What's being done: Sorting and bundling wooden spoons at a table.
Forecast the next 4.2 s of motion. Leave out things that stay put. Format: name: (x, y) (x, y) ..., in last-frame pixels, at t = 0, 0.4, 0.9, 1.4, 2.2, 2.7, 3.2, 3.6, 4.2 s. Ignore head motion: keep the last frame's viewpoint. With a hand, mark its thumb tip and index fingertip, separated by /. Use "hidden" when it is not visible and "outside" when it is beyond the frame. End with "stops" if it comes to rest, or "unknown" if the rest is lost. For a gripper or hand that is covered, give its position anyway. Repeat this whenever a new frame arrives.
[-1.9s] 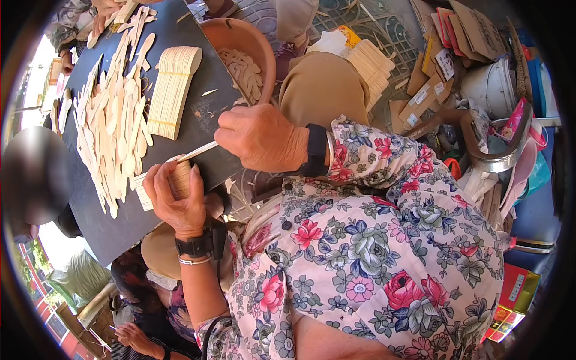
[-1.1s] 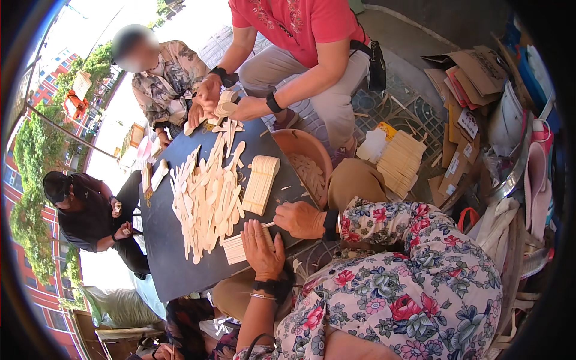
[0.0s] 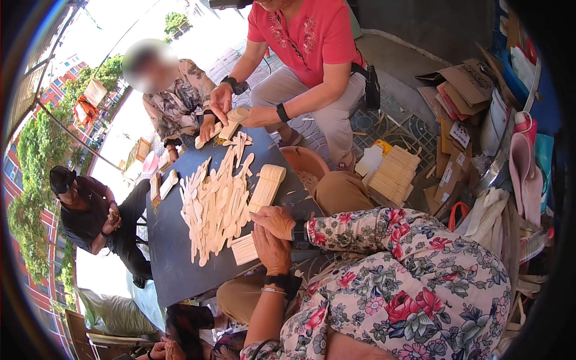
rubber-banded bundle of wooden spoons: (252, 247) (253, 249) (255, 246) (248, 253) (246, 256) (247, 254) (247, 260) (252, 255) (273, 236)
left hand: (281, 235)/(265, 223) (286, 237)/(268, 224) (288, 233)/(274, 221) (278, 249)/(261, 237) (278, 260)/(255, 245) (251, 267)/(241, 270) (258, 261)/(262, 259) (268, 266)/(265, 257) (274, 247)/(268, 237)
right hand: (255, 219)/(259, 221) (242, 226)/(249, 228) (256, 214)/(258, 221) (263, 237)/(263, 234) (265, 254)/(264, 246) (265, 249)/(262, 241) (266, 255)/(265, 248) (272, 255)/(267, 254) (278, 238)/(270, 232)

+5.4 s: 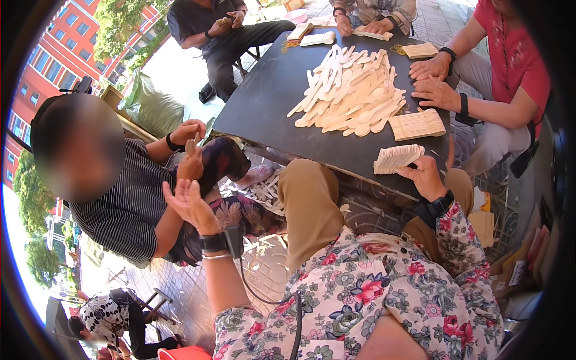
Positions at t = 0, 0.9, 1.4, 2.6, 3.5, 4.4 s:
rubber-banded bundle of wooden spoons: (399, 160) (378, 168) (384, 160) (405, 158) (410, 161) (400, 153)
left hand: (194, 185)/(167, 184) (398, 50)/(397, 50) (382, 176)/(383, 159) (415, 170)/(416, 152) (427, 163)/(425, 154) (411, 169)/(411, 125)

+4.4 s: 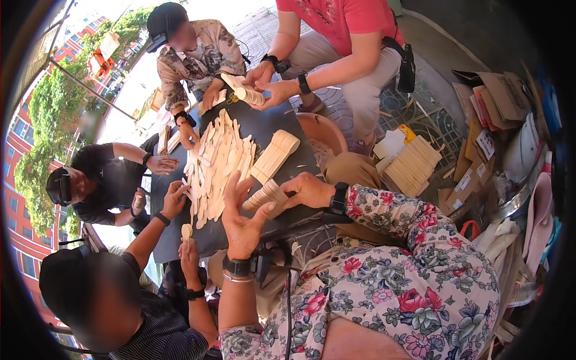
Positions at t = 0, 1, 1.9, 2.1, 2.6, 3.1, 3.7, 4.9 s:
rubber-banded bundle of wooden spoons: (268, 199) (276, 199) (291, 190) (277, 198) (280, 200) (273, 195) (266, 190) (266, 198)
left hand: (279, 208)/(252, 178) (278, 209)/(275, 204) (294, 205)/(289, 195) (289, 211)/(284, 200) (290, 212)/(286, 204) (142, 268)/(130, 266) (273, 210)/(269, 199) (260, 200)/(254, 187)
right hand: (287, 209)/(283, 198) (290, 205)/(281, 194) (297, 202)/(289, 193) (294, 208)/(284, 194) (296, 206)/(289, 196) (293, 205)/(287, 193) (292, 204)/(282, 192) (287, 207)/(282, 197)

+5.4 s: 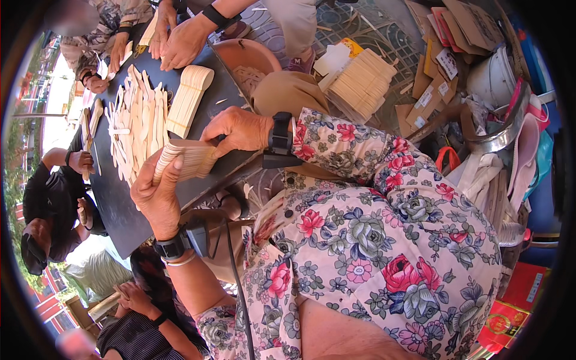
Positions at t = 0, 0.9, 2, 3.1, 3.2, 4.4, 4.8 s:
rubber-banded bundle of wooden spoons: (187, 159) (194, 154) (211, 161) (206, 156) (206, 155) (214, 156) (207, 160)
left hand: (179, 163)/(170, 149) (193, 172)/(170, 160) (230, 178)/(188, 166) (211, 179)/(180, 159) (210, 179)/(180, 159) (214, 186)/(176, 160) (214, 188)/(171, 162)
right hand: (219, 159)/(205, 148) (210, 147)/(195, 119) (245, 158)/(205, 127) (239, 156)/(207, 125) (239, 156)/(207, 125) (241, 160)/(213, 127) (236, 162)/(209, 129)

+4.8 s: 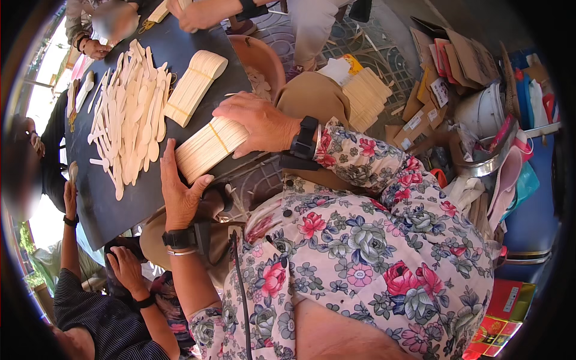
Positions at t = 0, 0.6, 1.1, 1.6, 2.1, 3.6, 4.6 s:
rubber-banded bundle of wooden spoons: (212, 147) (210, 150) (198, 142) (202, 135) hidden (219, 147) (204, 149)
left hand: (213, 177)/(173, 142) (208, 180)/(186, 139) (199, 150)/(169, 120) (206, 138)/(200, 123) (222, 140)/(213, 127) (224, 169)/(191, 142) (240, 179)/(153, 121)
right hand: (239, 154)/(221, 115) (238, 158)/(216, 121) (221, 143)/(214, 132) (218, 153)/(207, 144) (225, 151)/(215, 144) (250, 158)/(221, 125) (246, 169)/(210, 130)

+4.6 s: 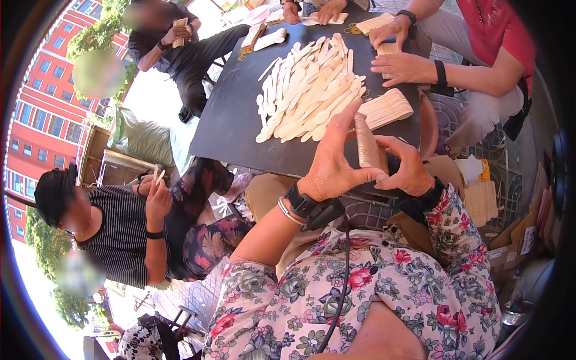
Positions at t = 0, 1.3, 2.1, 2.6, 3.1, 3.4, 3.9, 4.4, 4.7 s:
rubber-banded bundle of wooden spoons: (371, 148) (364, 142) (366, 140) (359, 145) (364, 143) (364, 144) (364, 148) (365, 151) (353, 154)
left hand: (386, 182)/(360, 104) (364, 166)/(365, 154) (369, 162)/(369, 152) (364, 166)/(364, 157) (362, 149)/(360, 135) (360, 147)/(357, 131) (369, 149)/(368, 130) (372, 146)/(370, 128) (327, 126)/(328, 126)
right hand: (380, 185)/(376, 141) (375, 160)/(375, 146) (380, 163)/(385, 148) (377, 168)/(381, 154) (377, 168)/(379, 154) (375, 168)/(378, 154) (371, 170)/(375, 158) (368, 173)/(371, 158) (381, 143)/(384, 134)

